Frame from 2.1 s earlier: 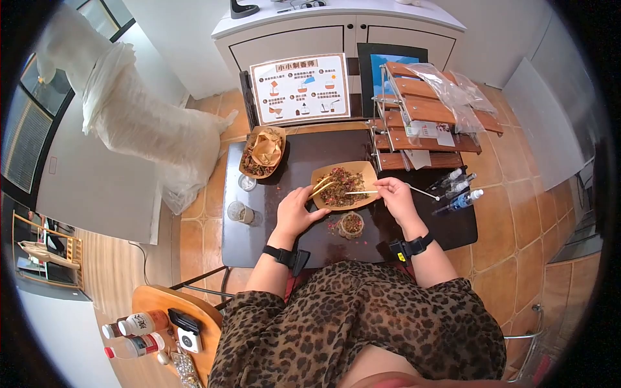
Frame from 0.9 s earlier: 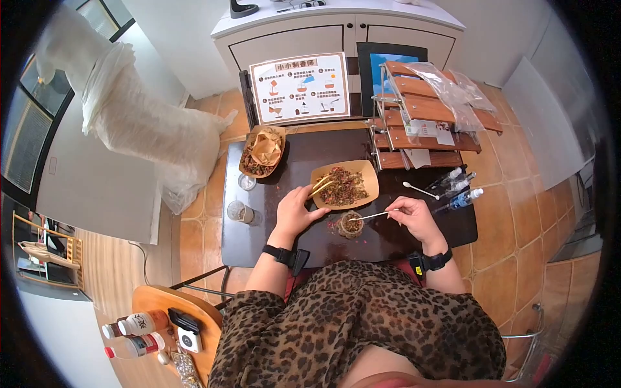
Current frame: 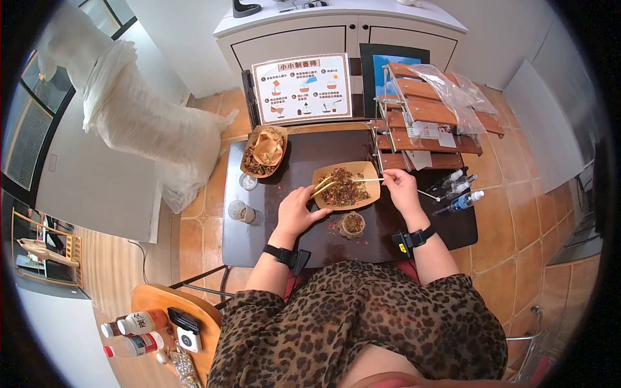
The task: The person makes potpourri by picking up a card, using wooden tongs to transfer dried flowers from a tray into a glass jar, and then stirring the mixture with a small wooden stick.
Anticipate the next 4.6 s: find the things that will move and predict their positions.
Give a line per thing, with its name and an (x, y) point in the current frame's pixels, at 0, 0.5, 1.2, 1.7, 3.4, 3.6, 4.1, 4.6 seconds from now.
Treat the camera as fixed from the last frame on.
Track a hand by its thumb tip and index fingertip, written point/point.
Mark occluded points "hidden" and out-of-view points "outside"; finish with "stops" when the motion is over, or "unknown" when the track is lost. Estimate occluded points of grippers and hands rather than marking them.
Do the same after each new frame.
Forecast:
thin wooden stick spoon: (367, 179) (365, 180) (375, 212) (369, 216) (362, 185) (358, 185) (368, 182) (377, 207)
right hand: (384, 175)/(382, 173) (381, 180)/(378, 176) (395, 205)/(391, 203) (392, 216)/(388, 214) (376, 183)/(374, 182) (372, 183)/(369, 180) (384, 184)/(381, 180) (398, 205)/(394, 202)

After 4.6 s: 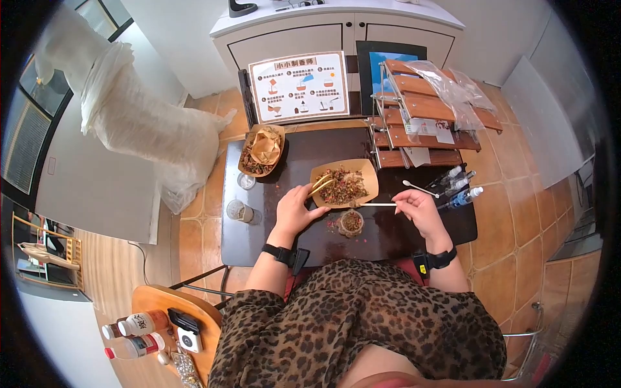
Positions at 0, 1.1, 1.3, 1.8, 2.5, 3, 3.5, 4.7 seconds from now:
thin wooden stick spoon: (376, 205) (380, 179) (373, 182) (356, 182) (377, 184) (370, 214) (381, 186) (372, 182)
right hand: (397, 203)/(392, 199) (398, 180)/(395, 178) (387, 180)/(385, 178) (371, 183)/(367, 175) (394, 186)/(391, 180) (390, 210)/(388, 209) (397, 186)/(393, 185) (388, 182)/(384, 178)

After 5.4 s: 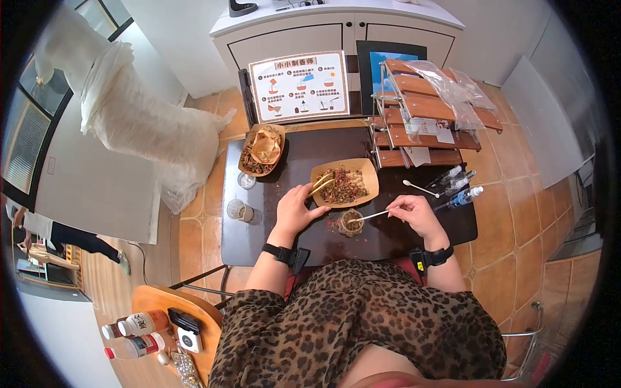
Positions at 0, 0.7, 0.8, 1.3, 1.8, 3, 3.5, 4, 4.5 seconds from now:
thin wooden stick spoon: (370, 216) (366, 172) (362, 173) (358, 175) (369, 175) (368, 213) (378, 174) (355, 178) (368, 175)
right hand: (390, 211)/(387, 209) (382, 168)/(381, 167) (375, 168)/(374, 168) (373, 173)/(370, 169) (385, 174)/(382, 170) (390, 205)/(387, 204) (392, 170)/(390, 168) (370, 174)/(367, 171) (384, 173)/(381, 170)

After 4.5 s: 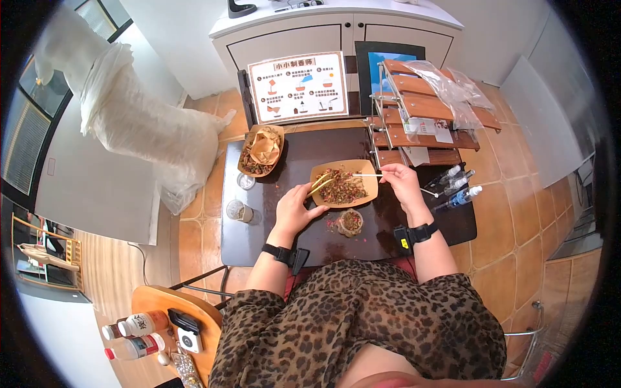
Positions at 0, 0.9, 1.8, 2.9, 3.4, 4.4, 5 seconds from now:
thin wooden stick spoon: (367, 175) (369, 215) (364, 186) (377, 185) (372, 211) (357, 220) (364, 212)
right hand: (383, 173)/(380, 170) (389, 211)/(386, 209) (377, 182)/(373, 178) (393, 181)/(388, 177) (387, 209)/(384, 207) (372, 221)/(371, 217) (381, 209)/(379, 207)

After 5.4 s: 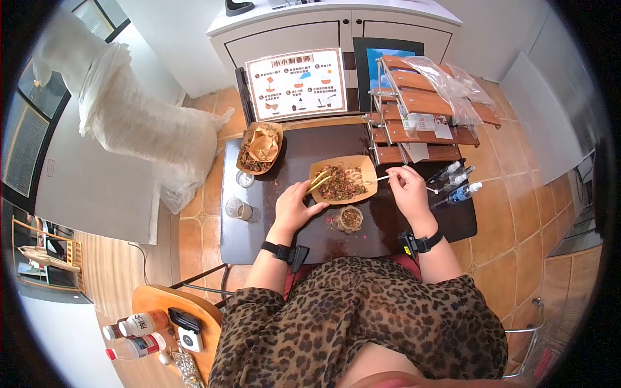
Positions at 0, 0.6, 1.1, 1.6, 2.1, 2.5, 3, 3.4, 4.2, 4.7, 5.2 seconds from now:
thin wooden stick spoon: (378, 178) (359, 183) (373, 181) (371, 212) (364, 214) (367, 212) (369, 172) (350, 173) (373, 183) (373, 212) (368, 211)
wooden tongs: (314, 182) (314, 183) (315, 182) (314, 183) (312, 182) (312, 181) (311, 176) (311, 174) (311, 174) (297, 186) (297, 186)
left hand: (325, 205)/(311, 182) (325, 204)/(312, 182) (325, 204)/(311, 181) (321, 199)/(310, 178) (313, 191)/(307, 181) (311, 191)/(306, 182) (305, 189)/(304, 180) (302, 189)/(304, 178) (308, 191)/(303, 176) (355, 237)/(348, 197) (351, 230)/(346, 199)
right hand: (391, 175)/(388, 172) (375, 180)/(371, 175) (391, 180)/(387, 175) (390, 205)/(386, 202) (386, 214)/(383, 211) (391, 205)/(388, 204) (388, 168)/(387, 167) (367, 171)/(365, 168) (391, 183)/(388, 179) (392, 211)/(389, 207) (386, 215)/(387, 212)

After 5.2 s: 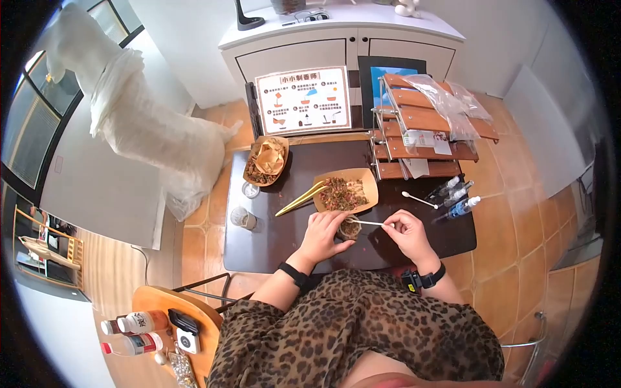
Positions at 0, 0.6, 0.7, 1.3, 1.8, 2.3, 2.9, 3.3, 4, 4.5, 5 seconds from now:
thin wooden stick spoon: (368, 223) (364, 222) (365, 221) (372, 215) (377, 195) (362, 197) (356, 195) (352, 189) (371, 190) (361, 186) (358, 189)
left hand: (351, 242)/(347, 212) (350, 240)/(342, 214) (348, 237)/(341, 215) (328, 208)/(325, 206) (319, 202)/(319, 199) (319, 202)/(319, 198) (318, 202)/(319, 198) (315, 196)/(314, 192) (349, 243)/(346, 213) (346, 232)/(341, 209) (347, 234)/(346, 204)
right hand: (385, 227)/(386, 225) (379, 221)/(378, 219) (380, 220)/(379, 218) (393, 202)/(390, 203) (388, 189)/(386, 189) (376, 192)/(372, 190) (370, 194)/(365, 189) (367, 189)/(362, 184) (387, 190)/(383, 185) (375, 187)/(371, 182) (372, 189)/(369, 184)

